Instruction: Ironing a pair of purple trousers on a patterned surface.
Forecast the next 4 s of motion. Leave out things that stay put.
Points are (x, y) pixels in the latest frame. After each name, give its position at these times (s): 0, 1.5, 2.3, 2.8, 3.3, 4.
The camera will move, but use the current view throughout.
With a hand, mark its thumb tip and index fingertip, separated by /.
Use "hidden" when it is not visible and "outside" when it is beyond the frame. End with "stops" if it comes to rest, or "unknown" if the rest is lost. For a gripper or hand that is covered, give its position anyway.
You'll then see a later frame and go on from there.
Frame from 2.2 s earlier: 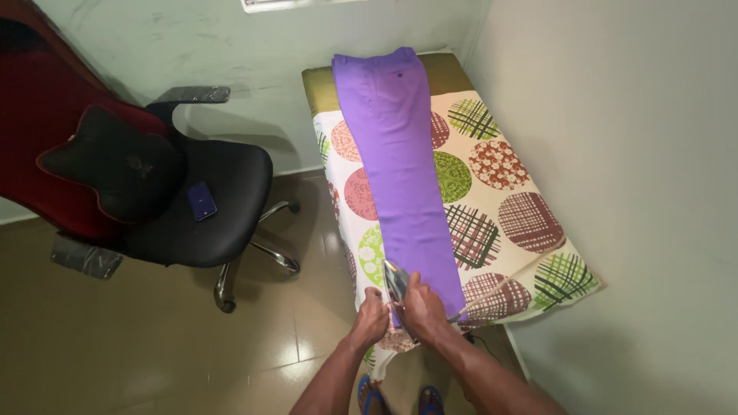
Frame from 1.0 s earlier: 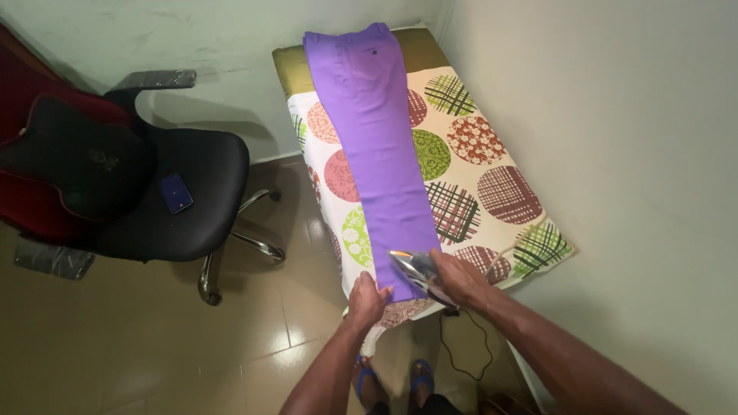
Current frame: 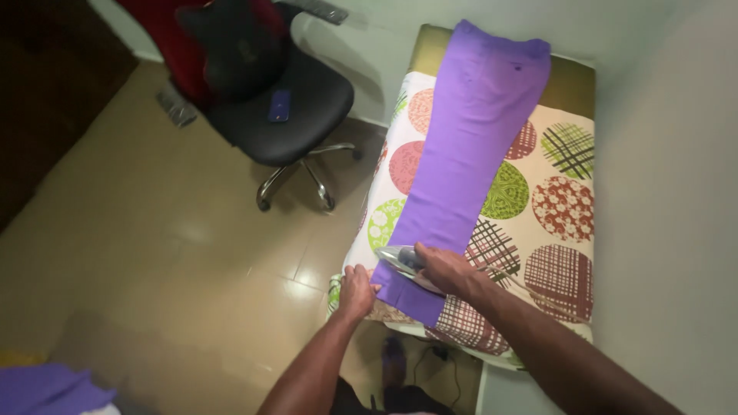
silver and grey clothes iron: (411, 265) (400, 286) (395, 289) (399, 283) stops
left hand: (378, 287)/(364, 274) (355, 288)/(356, 290) (356, 291)/(357, 290) (358, 290)/(359, 286) (366, 286)/(360, 272) (355, 292)/(355, 279)
right hand: (422, 261)/(425, 256) (408, 286)/(406, 272) (406, 288)/(402, 278) (403, 281)/(401, 271) (403, 282)/(402, 270) (403, 257)/(400, 275)

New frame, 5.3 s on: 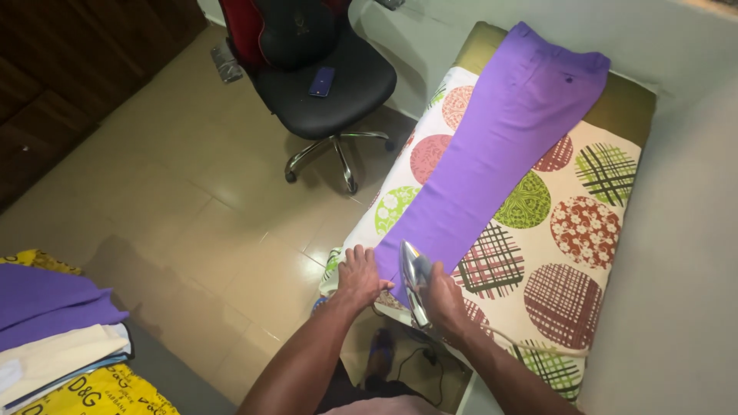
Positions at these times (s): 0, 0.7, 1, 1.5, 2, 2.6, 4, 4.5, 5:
silver and grey clothes iron: (417, 280) (416, 254) (403, 245) (420, 254) (456, 260) (460, 238) (439, 239) (435, 235) (434, 224)
left hand: (394, 286)/(368, 253) (395, 277)/(365, 249) (396, 281)/(364, 250) (395, 283)/(367, 244) (410, 297)/(417, 267) (406, 256)/(414, 239) (394, 243)/(412, 216) stops
right hand: (437, 261)/(417, 257) (426, 255)/(428, 247) (410, 239)/(411, 240) (428, 261)/(433, 248) (457, 246)/(462, 249) (466, 221)/(467, 239) (448, 240)/(454, 241) (442, 241)/(449, 241) (437, 230)/(448, 228)

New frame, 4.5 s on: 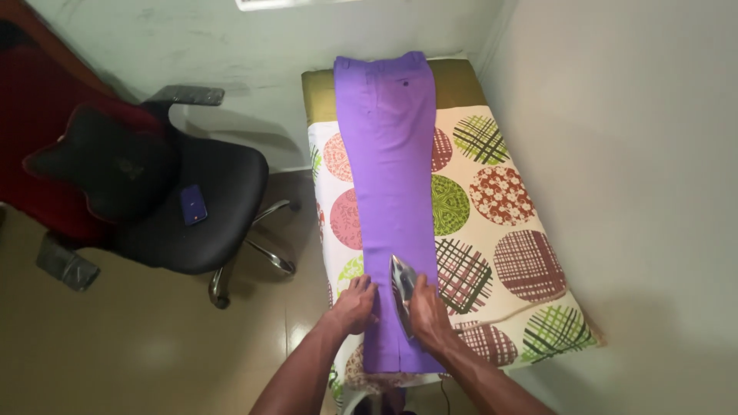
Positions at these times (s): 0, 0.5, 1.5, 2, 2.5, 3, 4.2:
silver and grey clothes iron: (405, 290) (397, 282) (382, 283) (372, 276) (372, 281) (399, 280) (416, 282)
left hand: (375, 323)/(374, 283) (373, 324)/(372, 287) (362, 279)/(357, 263) (371, 285)/(356, 269) (359, 275)/(354, 265) (369, 278)/(358, 265) (388, 307)/(379, 267)
right hand: (414, 293)/(419, 287) (404, 286)/(410, 276) (387, 284)/(396, 274) (383, 287)/(390, 278) (374, 292)/(390, 277) (403, 289)/(415, 281) (427, 285)/(431, 274)

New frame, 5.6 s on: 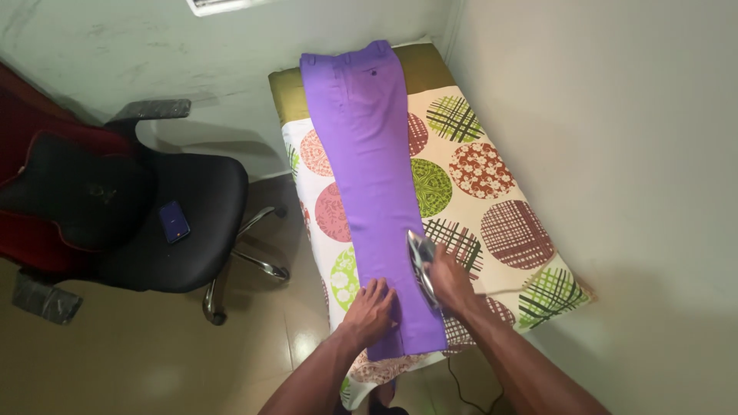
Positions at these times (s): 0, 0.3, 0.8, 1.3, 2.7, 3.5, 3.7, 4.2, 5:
silver and grey clothes iron: (424, 264) (430, 270) (445, 289) (394, 249) (373, 209) (360, 202) (363, 207) (356, 207) (354, 209)
left hand: (394, 325)/(392, 288) (393, 328)/(390, 292) (380, 315)/(384, 284) (367, 271)/(348, 251) (354, 225)/(351, 228) (339, 187)/(336, 184) (342, 180)/(337, 180) (340, 178)/(340, 181) (338, 171)/(337, 177)
right hand: (438, 250)/(426, 270) (429, 262)/(439, 259) (448, 279)/(454, 284) (390, 240)/(411, 239) (371, 206)/(388, 201) (362, 200)/(377, 198) (362, 204)/(376, 202) (356, 204)/(371, 202) (359, 209)/(369, 201)

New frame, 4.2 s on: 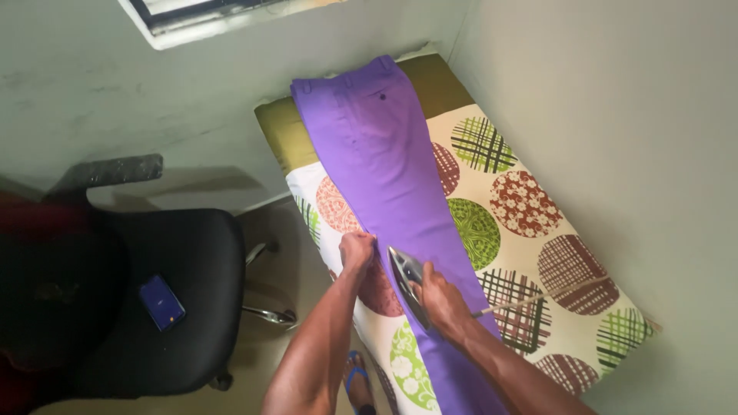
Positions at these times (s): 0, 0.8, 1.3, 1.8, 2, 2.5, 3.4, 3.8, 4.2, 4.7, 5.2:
silver and grey clothes iron: (411, 281) (407, 283) (415, 300) (442, 268) (444, 273) (449, 277) (481, 279) (483, 291) (459, 311) (480, 309) (478, 298)
left hand: (372, 236)/(371, 238) (373, 232)/(372, 238) (371, 234)/(369, 240) (413, 273)/(395, 243) (411, 274)/(392, 243) (418, 272)/(396, 237) (421, 281)/(405, 237) (430, 301)/(408, 246) (437, 348)/(413, 280) (436, 348)/(411, 286) (433, 351)/(411, 290)
right hand: (411, 279)/(426, 273) (414, 284)/(423, 270) (420, 302)/(429, 291) (444, 261)/(458, 258) (448, 265)/(458, 263) (453, 269)/(466, 262) (485, 270)/(496, 267) (488, 283)/(497, 280) (462, 304)/(476, 301) (482, 306)/(494, 303) (480, 293)/(490, 291)

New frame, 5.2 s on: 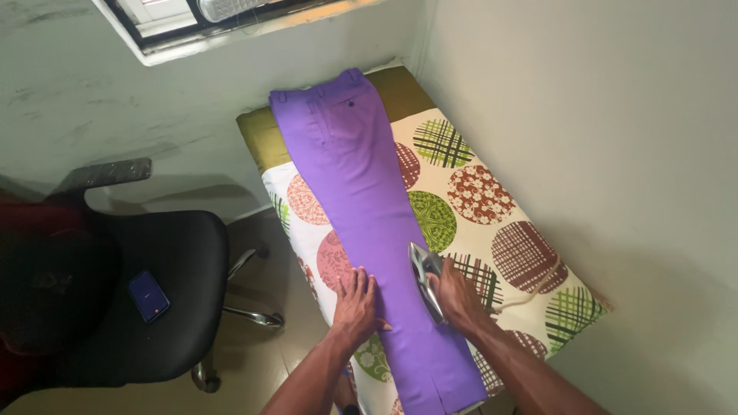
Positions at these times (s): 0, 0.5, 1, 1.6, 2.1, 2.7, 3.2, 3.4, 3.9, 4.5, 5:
silver and grey clothes iron: (430, 278) (415, 263) (410, 264) (402, 268) (398, 268) (410, 289) (409, 287) (411, 307) (410, 326) (425, 357) (429, 316)
left hand: (390, 328)/(370, 273) (393, 331)/(375, 276) (396, 329)/(372, 273) (398, 331)/(371, 274) (399, 331)/(372, 275) (396, 332)/(368, 276) (398, 335)/(368, 282) (399, 345)/(367, 295) (400, 363)/(368, 322) (396, 368)/(379, 361) (402, 370)/(386, 373)
right hand: (430, 272)/(441, 272) (420, 256)/(429, 249) (415, 256)/(422, 256) (404, 262)/(415, 254) (399, 261)/(411, 255) (407, 292)/(423, 271) (407, 286)/(417, 274) (413, 300)/(418, 295) (417, 318)/(423, 307) (434, 326)/(435, 351) (431, 316)/(436, 294)

